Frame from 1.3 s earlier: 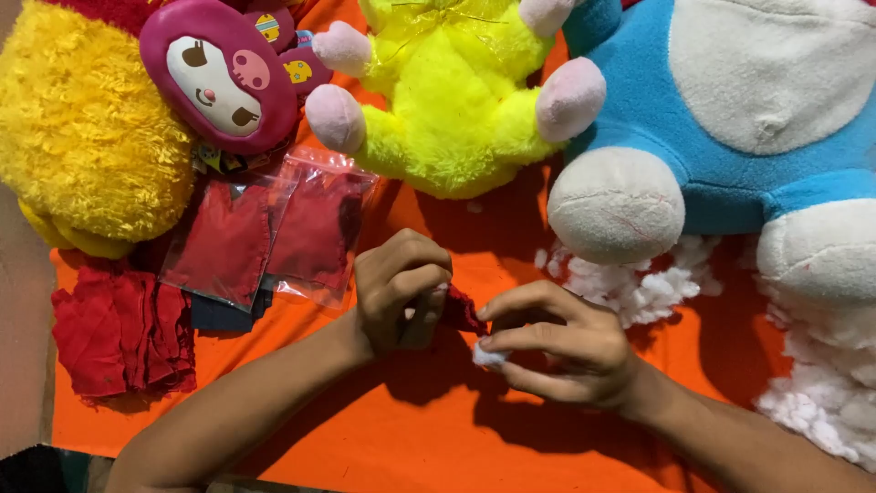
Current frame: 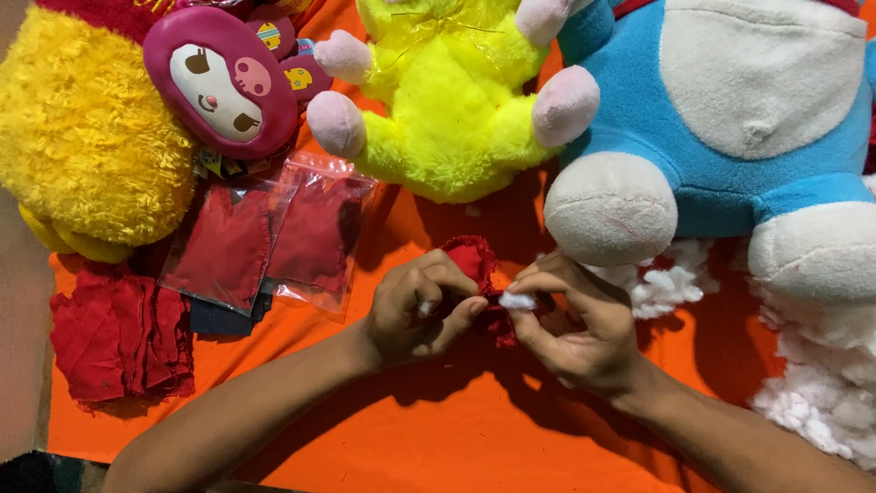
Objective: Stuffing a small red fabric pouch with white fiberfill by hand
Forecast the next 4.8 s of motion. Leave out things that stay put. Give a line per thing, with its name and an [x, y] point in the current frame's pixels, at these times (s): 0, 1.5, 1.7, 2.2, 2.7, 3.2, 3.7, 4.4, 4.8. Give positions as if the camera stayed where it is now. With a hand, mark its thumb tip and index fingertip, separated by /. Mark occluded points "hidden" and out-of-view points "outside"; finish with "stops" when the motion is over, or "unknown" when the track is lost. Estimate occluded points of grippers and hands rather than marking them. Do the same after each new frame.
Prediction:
small red fabric pouch: [476, 281] [469, 275] [473, 278] [477, 276] [464, 275] [498, 281] [487, 320] [471, 329] [475, 344]
small white fiberfill tuft: [516, 301] [494, 304] [506, 313] hidden hidden hidden hidden hidden hidden
left hand: [482, 295]/[434, 318] [477, 306]/[442, 328] [485, 320]/[452, 336] [481, 311]/[435, 319] [489, 322]/[450, 337] [510, 380]/[467, 346] [456, 350]/[420, 339] [446, 339]/[407, 342] [455, 352]/[417, 348]
right hand: [509, 300]/[509, 289] [491, 322]/[486, 310] [496, 321]/[514, 295] [504, 323]/[494, 304] [500, 323]/[499, 277] [514, 310]/[529, 286] [493, 343]/[502, 323] [505, 344]/[501, 329] [486, 367]/[496, 336]

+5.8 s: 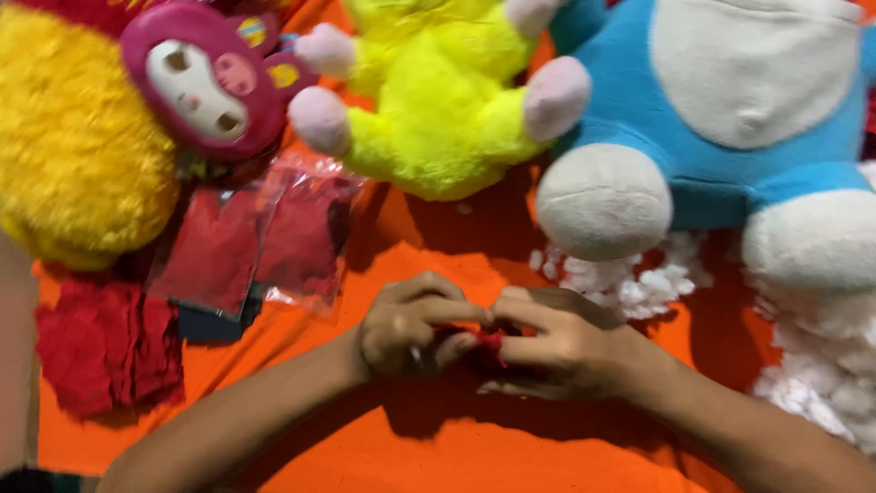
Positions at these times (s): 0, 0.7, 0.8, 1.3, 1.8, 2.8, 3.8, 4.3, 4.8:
small red fabric pouch: [486, 342] [480, 315] [473, 310] [475, 314] [467, 305] [484, 348] [463, 301] [452, 292] [452, 301]
left hand: [475, 331]/[426, 353] [489, 329]/[429, 313] [480, 322]/[423, 305] [485, 331]/[431, 312] [483, 320]/[423, 308] [497, 357]/[512, 296] [454, 294]/[458, 255] [467, 297]/[462, 272] [476, 309]/[476, 279]
right hand: [485, 379]/[506, 362] [493, 355]/[519, 337] [487, 352]/[506, 341] [493, 342]/[520, 342] [520, 330]/[504, 328] [502, 299]/[484, 303] [514, 308]/[537, 280] [489, 318]/[511, 251] [497, 324]/[483, 262]

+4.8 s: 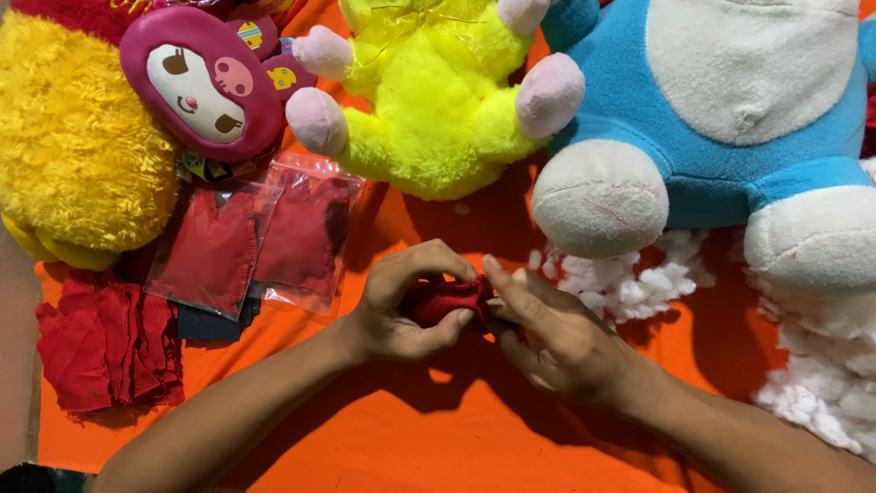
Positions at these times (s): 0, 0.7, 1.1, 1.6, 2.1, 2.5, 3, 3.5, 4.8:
small red fabric pouch: [449, 300] [467, 312] [471, 307] [476, 317] [480, 300] [477, 303] [474, 304] [479, 305] [465, 305]
loose white fiberfill clump: [595, 278] [595, 278] [595, 278] [595, 278] [595, 278] [595, 278] [595, 278] [584, 303] [486, 278]
left hand: [473, 308]/[473, 278] [456, 299]/[462, 289] [460, 289]/[469, 291] [472, 309]/[500, 277] [464, 287]/[487, 269] [471, 307]/[488, 269] [475, 305]/[485, 274] [487, 321]/[474, 277] [484, 340]/[472, 290]
right hand: [495, 323]/[479, 260] [493, 349]/[495, 281] [492, 348]/[493, 286] [483, 357]/[477, 265] [487, 345]/[502, 259] [479, 350]/[495, 259] [480, 364]/[491, 278] [601, 293]/[656, 276] [538, 337]/[506, 300]

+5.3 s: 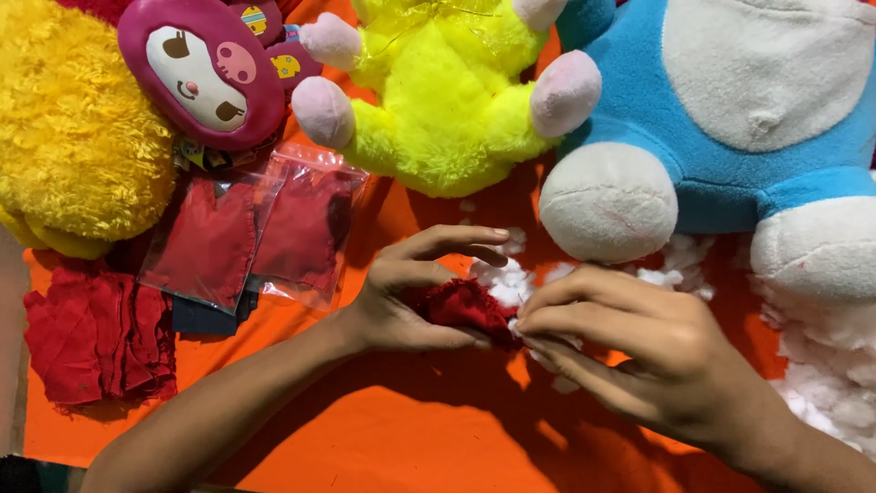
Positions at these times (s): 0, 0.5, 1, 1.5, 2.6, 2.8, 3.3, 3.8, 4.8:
small red fabric pouch: [468, 310] [488, 326] [477, 316] [465, 319] [481, 269] [490, 274] [486, 276] [493, 277] [487, 338]
left hand: [489, 346]/[478, 301] [484, 349]/[495, 315] [485, 325]/[490, 301] [482, 330]/[488, 308] [491, 306]/[483, 296] [491, 317]/[489, 304] [487, 331]/[481, 315] [483, 367]/[483, 311] [470, 336]/[479, 318]
right hand: [534, 354]/[524, 332] [528, 349]/[517, 329] [532, 349]/[501, 316] [515, 349]/[503, 320] [510, 313]/[511, 296] [509, 314]/[529, 298] [501, 326]/[520, 314] [510, 330]/[508, 317] [473, 378]/[512, 362]

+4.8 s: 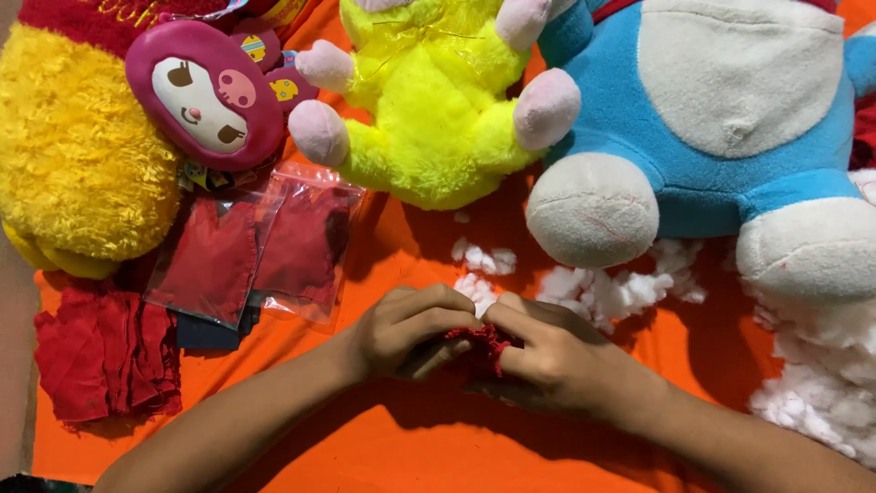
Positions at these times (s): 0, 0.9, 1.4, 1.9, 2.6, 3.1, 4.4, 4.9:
small red fabric pouch: [482, 342] [410, 292] [421, 335] [435, 347] [444, 338] [449, 332] [466, 363] [450, 319]
small white fiberfill tuft: hidden hidden hidden [507, 299] [474, 361] hidden [496, 340] [493, 351]
left hand: [464, 340]/[473, 323] [363, 251]/[388, 261] [413, 308]/[417, 298] [435, 325]/[472, 285] [440, 301]/[463, 258] [459, 316]/[452, 302] [479, 365]/[482, 335] [460, 303]/[449, 280]
right hand: [469, 382]/[507, 366] [501, 305]/[488, 280] [513, 310]/[499, 287] [505, 318]/[522, 289] [511, 385]/[481, 363] [474, 377]/[481, 331] [484, 352]/[482, 316] [498, 360]/[491, 340]

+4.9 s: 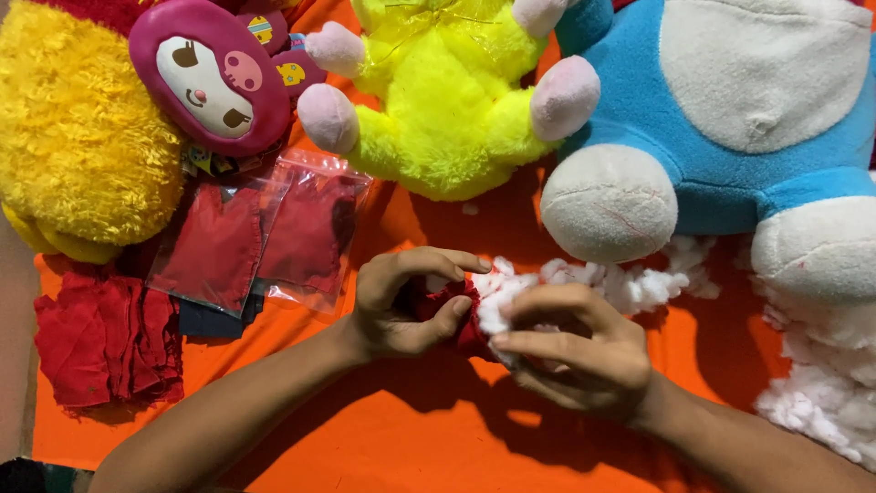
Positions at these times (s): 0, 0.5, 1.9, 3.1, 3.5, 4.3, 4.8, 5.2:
small red fabric pouch: [458, 315] [450, 320] [480, 284] [477, 332] [464, 329] [483, 327] [479, 324] [493, 352]
left hand: [469, 299]/[458, 275] [469, 311]/[458, 286] [494, 304]/[484, 304] [477, 354]/[487, 305] [458, 332]/[466, 323] [464, 321]/[475, 305] [482, 329]/[488, 296] [483, 344]/[487, 326]
right hand: [506, 357]/[499, 337] [501, 349]/[507, 327] [507, 308]/[515, 268] [490, 356]/[484, 332] [498, 328]/[479, 335] [496, 335]/[508, 330] [499, 321]/[506, 329] [490, 333]/[514, 339]

